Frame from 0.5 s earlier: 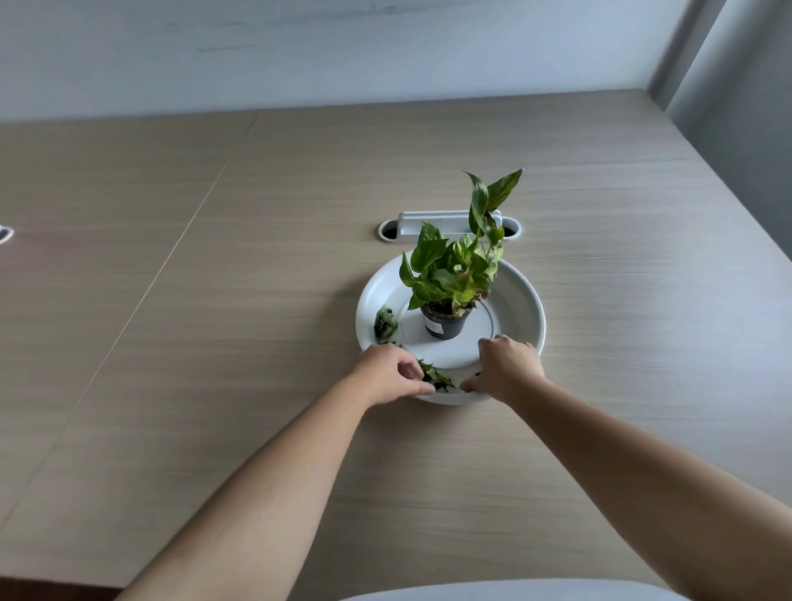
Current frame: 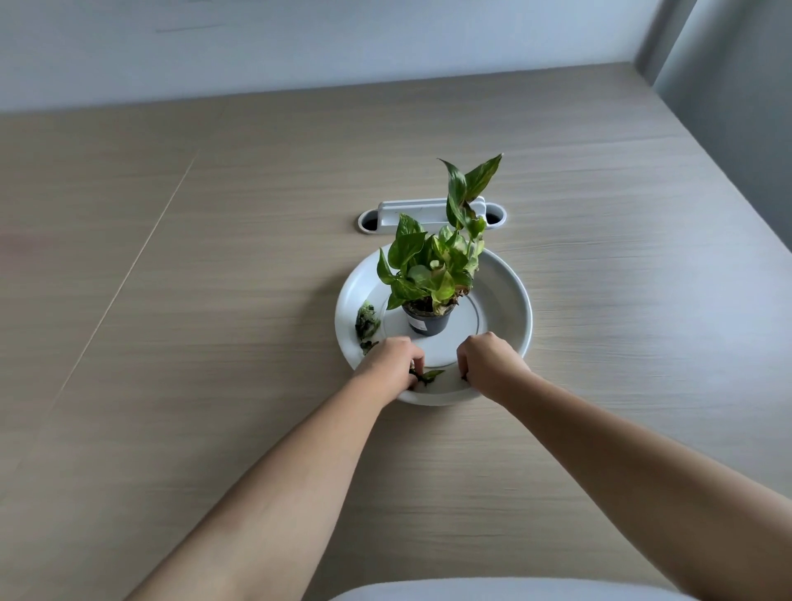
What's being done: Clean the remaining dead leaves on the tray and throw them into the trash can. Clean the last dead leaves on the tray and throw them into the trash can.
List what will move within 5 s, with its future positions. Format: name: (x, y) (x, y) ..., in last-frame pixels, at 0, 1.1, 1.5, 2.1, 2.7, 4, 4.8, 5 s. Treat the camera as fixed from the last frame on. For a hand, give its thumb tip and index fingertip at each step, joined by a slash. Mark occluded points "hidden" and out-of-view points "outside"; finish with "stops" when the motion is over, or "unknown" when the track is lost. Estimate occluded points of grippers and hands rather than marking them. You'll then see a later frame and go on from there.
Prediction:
light green leaf sprig: (427, 375) (370, 349) (370, 348) (471, 380) outside hidden hidden hidden
dark dead leaf scrap: hidden (407, 383) (418, 365) (540, 368) outside hidden hidden hidden
left hand: (406, 378)/(417, 375) (360, 355)/(364, 352) (358, 359)/(362, 356) (449, 382)/(458, 382) outside outside (508, 406)/(510, 396) (400, 380)/(412, 357)
right hand: (483, 366)/(469, 370) (423, 375)/(397, 375) (424, 370)/(418, 362) (538, 376)/(538, 370) outside outside (656, 435)/(637, 432) (524, 401)/(510, 375)

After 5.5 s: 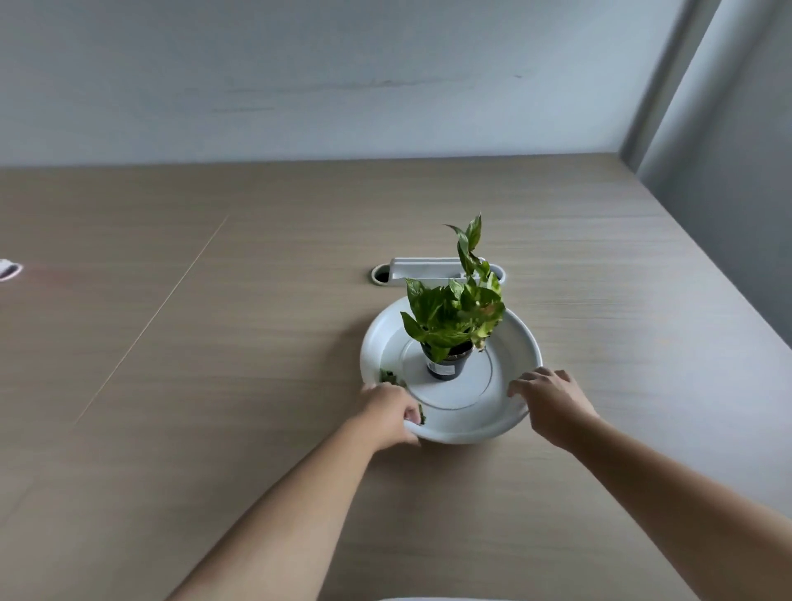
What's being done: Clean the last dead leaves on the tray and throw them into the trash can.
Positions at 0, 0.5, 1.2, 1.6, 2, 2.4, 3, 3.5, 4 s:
wilted green leaf: (389, 378) (389, 378) (438, 418) (420, 405) (396, 397) (402, 397) (474, 418) outside outside
small spotted leaf scrap: (381, 398) (381, 398) (381, 398) (381, 398) (442, 425) (458, 417) (539, 406) outside outside
left hand: (421, 440)/(420, 416) (416, 431)/(422, 417) (420, 404)/(432, 406) (423, 403)/(425, 399) (398, 394)/(399, 388) (406, 392)/(405, 387) (483, 414)/(482, 408) outside outside
right hand: (535, 399)/(503, 388) (532, 416)/(506, 411) (475, 415)/(460, 407) (464, 420)/(452, 406) (453, 421)/(422, 415) (465, 417)/(455, 416) (542, 419)/(542, 413) outside outside

